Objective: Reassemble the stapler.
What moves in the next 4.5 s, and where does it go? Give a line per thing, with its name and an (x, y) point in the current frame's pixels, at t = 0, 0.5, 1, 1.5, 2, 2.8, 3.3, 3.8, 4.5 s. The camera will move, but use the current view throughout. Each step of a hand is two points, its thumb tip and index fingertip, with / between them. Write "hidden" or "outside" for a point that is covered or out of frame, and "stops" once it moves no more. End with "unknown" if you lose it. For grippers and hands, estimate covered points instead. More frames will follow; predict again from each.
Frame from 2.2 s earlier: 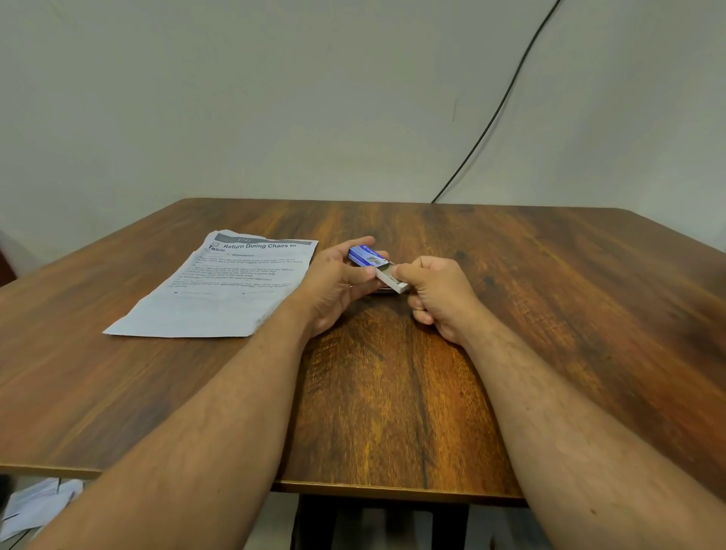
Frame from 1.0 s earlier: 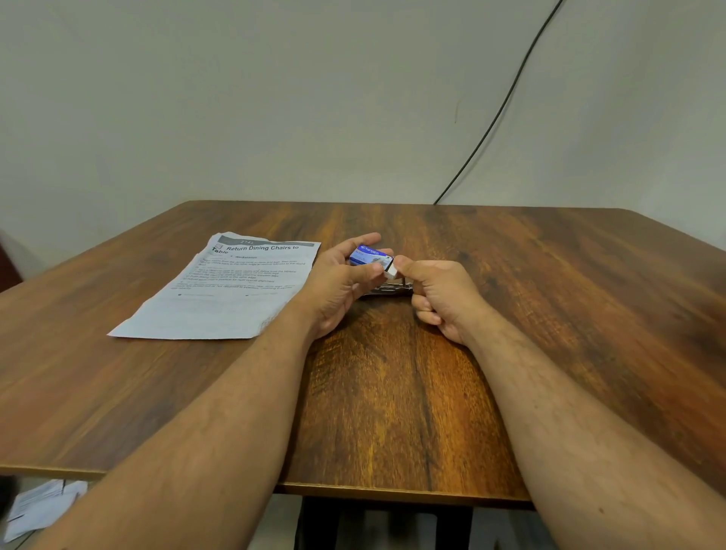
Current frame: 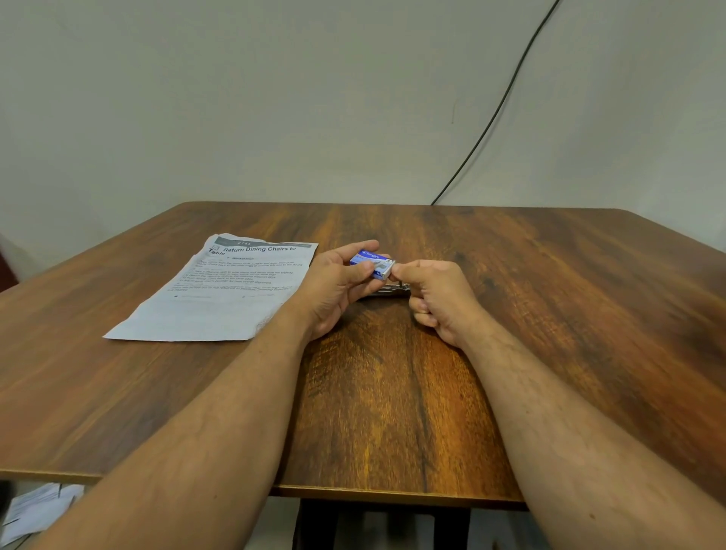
small blue staple box: (372, 263) (347, 249) (353, 265) (369, 265) (382, 280) stops
left hand: (371, 272)/(379, 248) (350, 259)/(340, 233) (348, 264)/(340, 247) (364, 263)/(358, 259) (383, 259)/(389, 253) (389, 263)/(394, 251) (384, 259)/(390, 251) (382, 260)/(387, 254) (382, 255)/(389, 259)
right hand: (393, 269)/(392, 276) (431, 275)/(424, 264) (431, 283)/(417, 264) (415, 272)/(404, 259) (409, 267)/(407, 251) (393, 265)/(390, 255) (395, 259)/(393, 255) (393, 262)/(392, 256) (390, 260)/(388, 251)

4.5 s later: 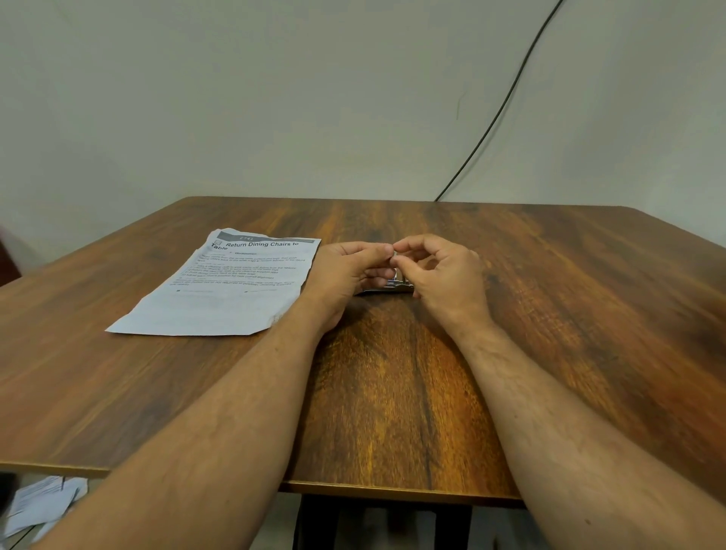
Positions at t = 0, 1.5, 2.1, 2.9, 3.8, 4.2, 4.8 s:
left hand: (389, 251)/(395, 255) (377, 289)/(381, 278) (380, 290)/(386, 280) (382, 293)/(386, 284) (391, 302)/(393, 277) (391, 302)/(392, 276) (380, 293)/(389, 279)
right hand: (397, 255)/(395, 246) (389, 274)/(386, 267) (398, 279)/(395, 273) (400, 284)/(394, 280) (413, 289)/(391, 290) (414, 281)/(403, 271) (401, 284)/(395, 277)

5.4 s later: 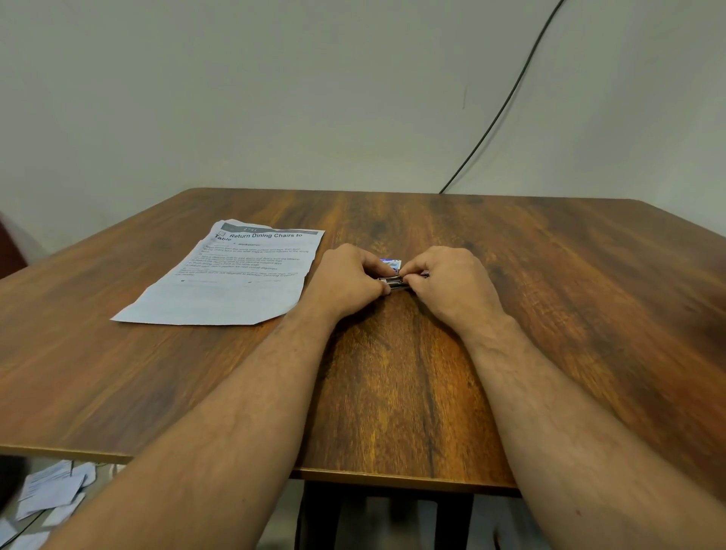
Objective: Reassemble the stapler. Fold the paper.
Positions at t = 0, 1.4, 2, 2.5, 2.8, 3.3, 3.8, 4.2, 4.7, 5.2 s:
blue and metal stapler: (398, 282) (395, 254) (414, 255) (406, 258) (407, 264) (397, 278) (436, 289) stops
printed paper sheet with handwriting on the back: (231, 272) (231, 272) (231, 272) (231, 272) (231, 272) (238, 275) (266, 274) (355, 232) (398, 258) (397, 263)
left hand: (385, 285)/(392, 269) (381, 259)/(384, 240) (359, 218)/(371, 237) (364, 222)/(375, 243) (350, 240)/(356, 241) (327, 275)/(319, 267) (351, 247)/(347, 231) (419, 260)/(423, 242) (342, 241)/(318, 216) (355, 259)/(354, 242)
right hand: (411, 271)/(400, 269) (405, 250)/(400, 232) (382, 261)/(406, 265) (380, 262)/(405, 273) (387, 275)/(403, 242) (389, 283)/(390, 259) (405, 245)/(400, 241) (424, 220)/(418, 255) (460, 245)/(445, 232) (451, 251)/(449, 245)

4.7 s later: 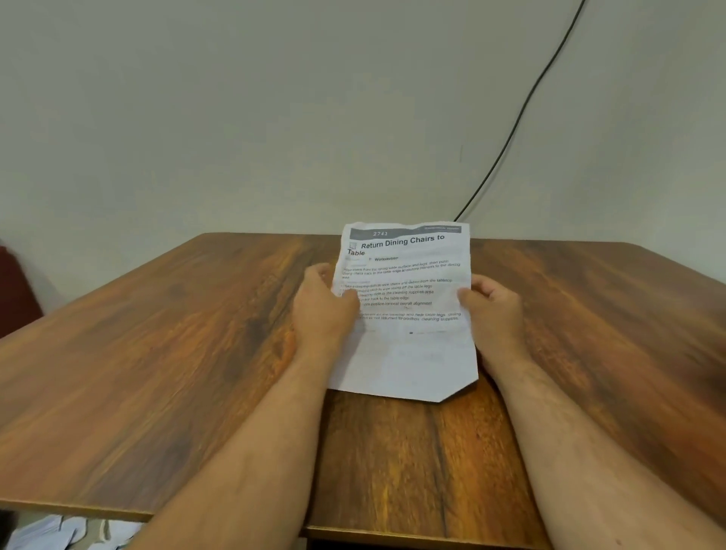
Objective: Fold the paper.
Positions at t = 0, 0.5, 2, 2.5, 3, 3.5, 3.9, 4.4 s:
printed paper sheet with handwriting on the back: (404, 308) (403, 313) (409, 330) (407, 324) (388, 309) stops
left hand: (350, 290)/(327, 265) (362, 307)/(361, 291) (358, 299)/(367, 267) (357, 267)/(368, 283) (351, 290)/(336, 271) (353, 285)/(339, 271) (358, 299)/(339, 270) (351, 285)/(344, 277)
right hand: (462, 294)/(448, 282) (454, 300)/(452, 293) (455, 303)/(459, 276) (442, 312)/(446, 290) (446, 310)/(447, 282) (456, 315)/(460, 272) (467, 300)/(450, 294) (461, 319)/(458, 284)

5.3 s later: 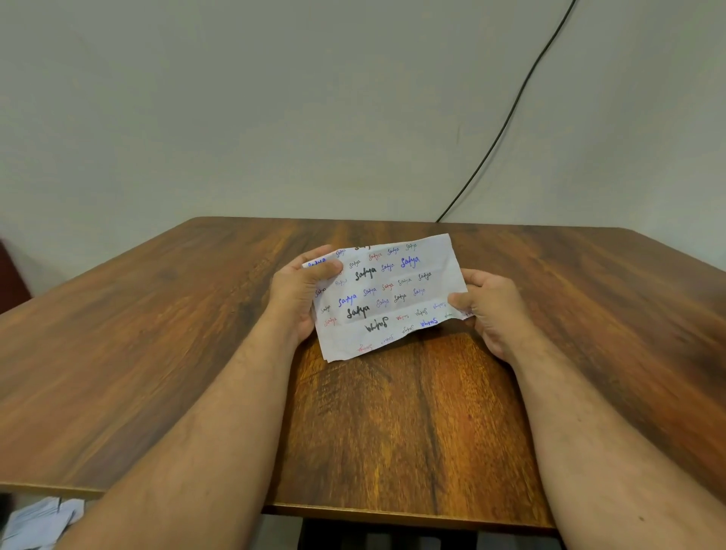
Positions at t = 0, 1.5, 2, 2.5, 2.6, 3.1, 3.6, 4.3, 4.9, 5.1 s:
printed paper sheet with handwriting on the back: (387, 295) (397, 329) (395, 335) (397, 335) (396, 331) (400, 328) (398, 326) (388, 312) (395, 309) (390, 287)
left hand: (344, 272)/(336, 256) (352, 275)/(357, 269) (355, 285)/(361, 280) (355, 282)/(361, 277) (351, 280)/(357, 273) (350, 278)/(357, 271) (345, 276)/(354, 278) (330, 275)/(341, 277) (354, 289)/(345, 268) (348, 281)/(323, 255)
right hand: (449, 306)/(447, 276) (440, 292)/(427, 275) (423, 273)/(422, 294) (404, 312)/(397, 302) (379, 285)/(388, 296) (393, 284)/(396, 284) (413, 291)/(416, 290) (441, 284)/(438, 271) (445, 281)/(443, 279) (440, 285)/(437, 278)

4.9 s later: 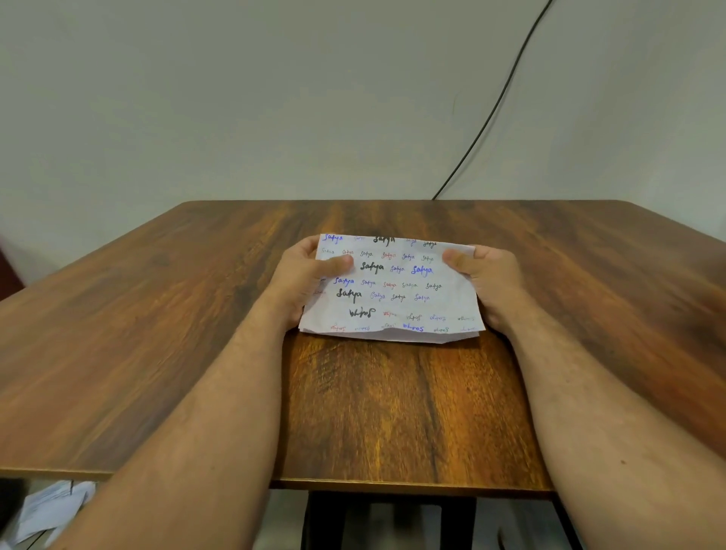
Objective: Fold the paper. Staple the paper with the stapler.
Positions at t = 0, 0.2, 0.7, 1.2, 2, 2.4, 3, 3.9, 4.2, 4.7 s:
blue and metal stapler: hidden hidden (407, 295) (407, 295) (399, 290) (394, 264) (386, 270) (389, 275) stops
printed paper sheet with handwriting on the back: (392, 287) (386, 265) (379, 248) (388, 244) (367, 220) (365, 215) (374, 210) (393, 216) stops
left hand: (351, 268)/(340, 247) (344, 261)/(318, 235) (337, 253)/(346, 241) (348, 256)/(362, 237) (349, 274)/(357, 235) (357, 274)/(359, 230) (365, 274)/(368, 227) (376, 285)/(387, 236) (376, 286)/(387, 239) (368, 281)/(386, 239)
right hand: (442, 258)/(440, 256) (437, 262)/(434, 255) (439, 271)/(433, 257) (450, 264)/(448, 253) (392, 298)/(400, 290) (388, 285)/(391, 254) (385, 244)/(391, 289) (380, 250)/(379, 282) (378, 252)/(382, 289) (381, 251)/(387, 286)

